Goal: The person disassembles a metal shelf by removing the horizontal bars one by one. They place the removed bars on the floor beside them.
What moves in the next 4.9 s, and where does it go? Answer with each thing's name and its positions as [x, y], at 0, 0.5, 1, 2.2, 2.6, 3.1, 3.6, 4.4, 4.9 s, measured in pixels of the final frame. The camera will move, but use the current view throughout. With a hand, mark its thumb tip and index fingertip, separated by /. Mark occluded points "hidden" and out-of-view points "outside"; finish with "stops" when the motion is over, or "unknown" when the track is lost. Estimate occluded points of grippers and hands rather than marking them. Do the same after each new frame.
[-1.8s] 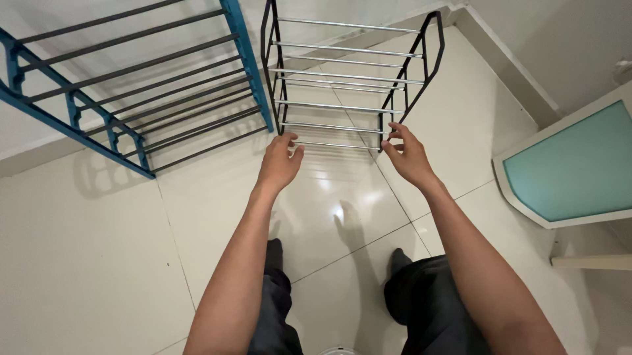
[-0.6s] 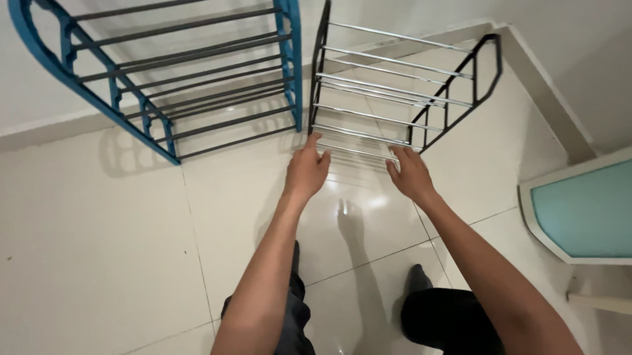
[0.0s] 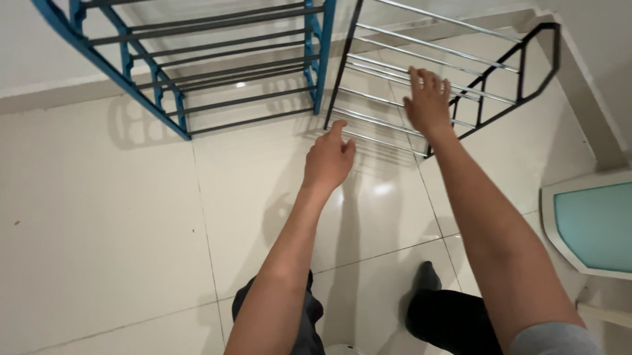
black shoe rack with chrome bars: [417, 87] [433, 110] [436, 152] [455, 162] [452, 165] [452, 163] [450, 161] [451, 168] [452, 170]
chrome metal bar: [432, 79] [448, 119] [461, 172] [483, 183] [477, 187] [477, 182] [475, 182] [470, 192] [472, 195]
left hand: [352, 141]/[346, 123] [354, 140]/[347, 121] [370, 149]/[359, 147] [364, 147]/[361, 149] [365, 148]/[361, 151] [366, 146]/[358, 152] [371, 141]/[357, 146] [363, 126]/[356, 127] [351, 93]/[349, 128]
right hand: [405, 100]/[412, 68] [426, 111]/[424, 108] [430, 166]/[430, 162] [371, 153]/[376, 156] [370, 154]/[376, 163] [369, 154]/[377, 160] [368, 151]/[373, 155] [363, 148]/[367, 151] [360, 149]/[365, 152]

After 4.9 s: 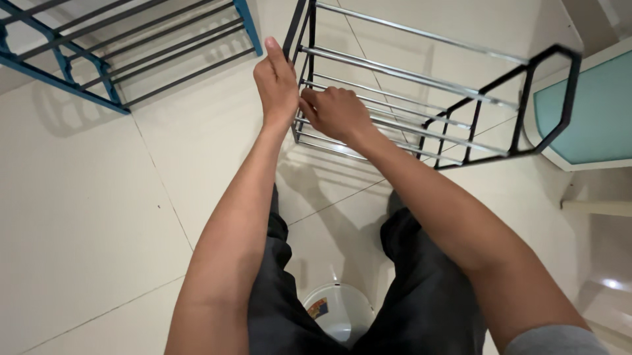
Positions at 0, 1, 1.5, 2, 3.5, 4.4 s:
black shoe rack with chrome bars: [397, 105] [398, 95] stops
chrome metal bar: [407, 127] [411, 114] [418, 99] [416, 102] stops
left hand: [270, 40]/[283, 82] [284, 51]/[285, 87] [314, 74]/[305, 75] [300, 84]/[300, 93] [302, 93]/[305, 88] [300, 91]/[297, 76]
right hand: [301, 103]/[309, 105] [305, 109]/[318, 114] [313, 101]/[324, 106] [309, 98]/[323, 103] [308, 100]/[333, 111] [307, 93]/[329, 96]

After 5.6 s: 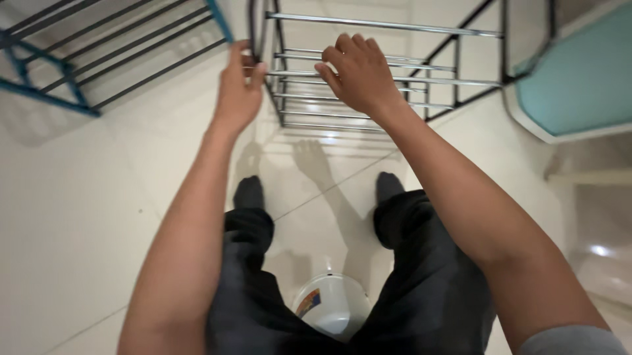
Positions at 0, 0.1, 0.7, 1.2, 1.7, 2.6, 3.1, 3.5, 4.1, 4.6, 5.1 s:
black shoe rack with chrome bars: [373, 67] [376, 65] [370, 54] [370, 48] [367, 49] [372, 49] [372, 47] [374, 46] [381, 41] [374, 48] [374, 48]
chrome metal bar: [385, 79] [384, 78] [365, 64] [360, 63] [361, 69] [364, 76] [360, 77] [360, 74] [371, 79] [422, 55] [429, 54]
left hand: [263, 64]/[251, 42] [269, 73]/[247, 40] [374, 69]/[377, 45] [418, 72]/[414, 60] [426, 70]/[422, 70] [431, 72]/[422, 66] [421, 69]/[416, 69] [421, 69]/[418, 66] [427, 61]/[423, 58] [422, 65]/[423, 51] [446, 36]/[438, 34]
right hand: [319, 66]/[329, 63] [346, 55]/[355, 50] [531, 48]/[529, 32] [483, 64]/[488, 78] [492, 57]/[487, 70] [490, 51]/[486, 63] [488, 51]/[484, 60] [487, 48]/[486, 60] [491, 45]/[488, 55] [462, 82]/[478, 81] [413, 120]/[413, 110]

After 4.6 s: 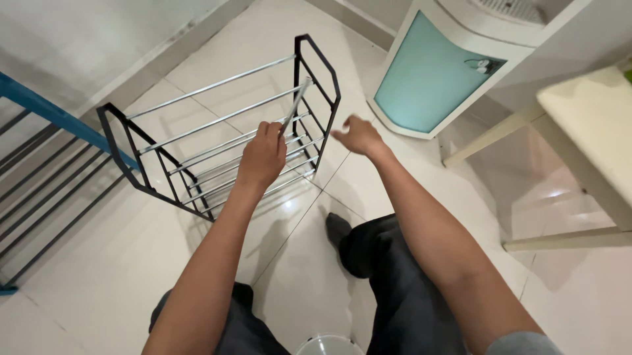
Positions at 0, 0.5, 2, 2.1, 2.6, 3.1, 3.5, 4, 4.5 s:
black shoe rack with chrome bars: [237, 140] [237, 140] [225, 161] stops
chrome metal bar: [279, 133] [278, 133] [385, 145] [380, 155] [370, 170] [357, 185] [363, 187] [365, 189] [365, 194]
left hand: [283, 140]/[279, 130] [276, 121]/[272, 120] [317, 147]/[312, 131] [315, 151]/[309, 136] [307, 156]/[301, 140] [309, 163]/[302, 149] [307, 164]/[298, 157] [308, 162]/[300, 155] [295, 158]/[287, 147]
right hand: [330, 135]/[344, 128] [298, 182]/[297, 173] [390, 165]/[394, 163] [385, 172]/[389, 170] [377, 189]/[381, 185] [362, 203]/[366, 198] [372, 206]/[374, 201] [377, 204]/[379, 200] [366, 197]/[372, 188]

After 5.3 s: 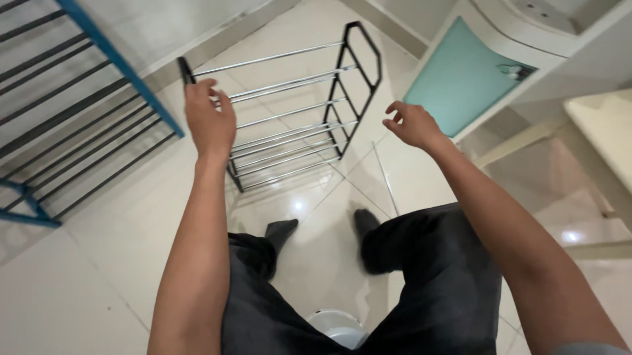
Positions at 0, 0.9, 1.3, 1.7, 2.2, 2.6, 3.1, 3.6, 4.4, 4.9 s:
black shoe rack with chrome bars: [281, 113] [283, 113] [285, 115] [280, 111] [270, 105] [284, 96] [299, 80] [296, 73] [293, 89] [281, 97]
left hand: [221, 93]/[216, 84] [188, 84]/[205, 108] [198, 83]/[216, 104] [198, 87]/[211, 104] [202, 100]/[188, 106] [259, 108]/[233, 105] [250, 109]/[243, 93] [269, 113]/[270, 110] [301, 116]/[300, 123] [280, 112]/[271, 109]
right hand: [385, 123]/[390, 114] [340, 116]/[343, 112] [325, 115]/[328, 111] [310, 113]/[313, 108] [292, 115]/[293, 108] [298, 132]/[281, 113] [309, 126]/[312, 125] [339, 98]/[344, 92] [302, 123]/[318, 119] [336, 114]/[345, 104]

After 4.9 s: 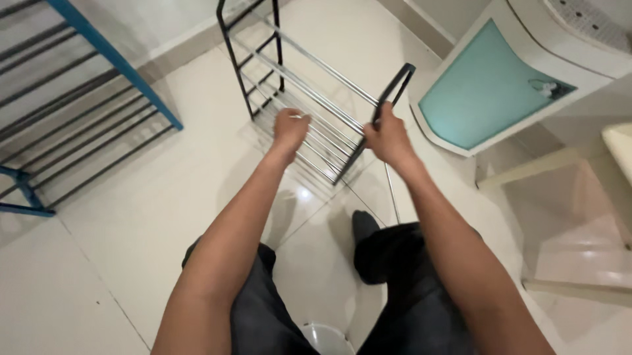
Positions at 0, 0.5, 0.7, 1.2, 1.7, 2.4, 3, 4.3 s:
black shoe rack with chrome bars: [311, 104] [306, 118] [312, 120] [320, 116] [319, 121] [315, 120] [315, 126] [309, 116]
left hand: [308, 118]/[299, 113] [215, 112]/[208, 113] [237, 123]/[227, 127] [245, 130]/[242, 135] [241, 131]/[238, 141] [237, 130]/[236, 139] [232, 131]/[231, 139] [236, 128]/[215, 129]
right hand: [367, 128]/[377, 118] [403, 102]/[414, 85] [396, 96]/[430, 66] [254, 147]/[250, 127] [248, 138]/[251, 136] [239, 140]/[251, 139] [240, 141]/[255, 141] [254, 145]/[250, 121]

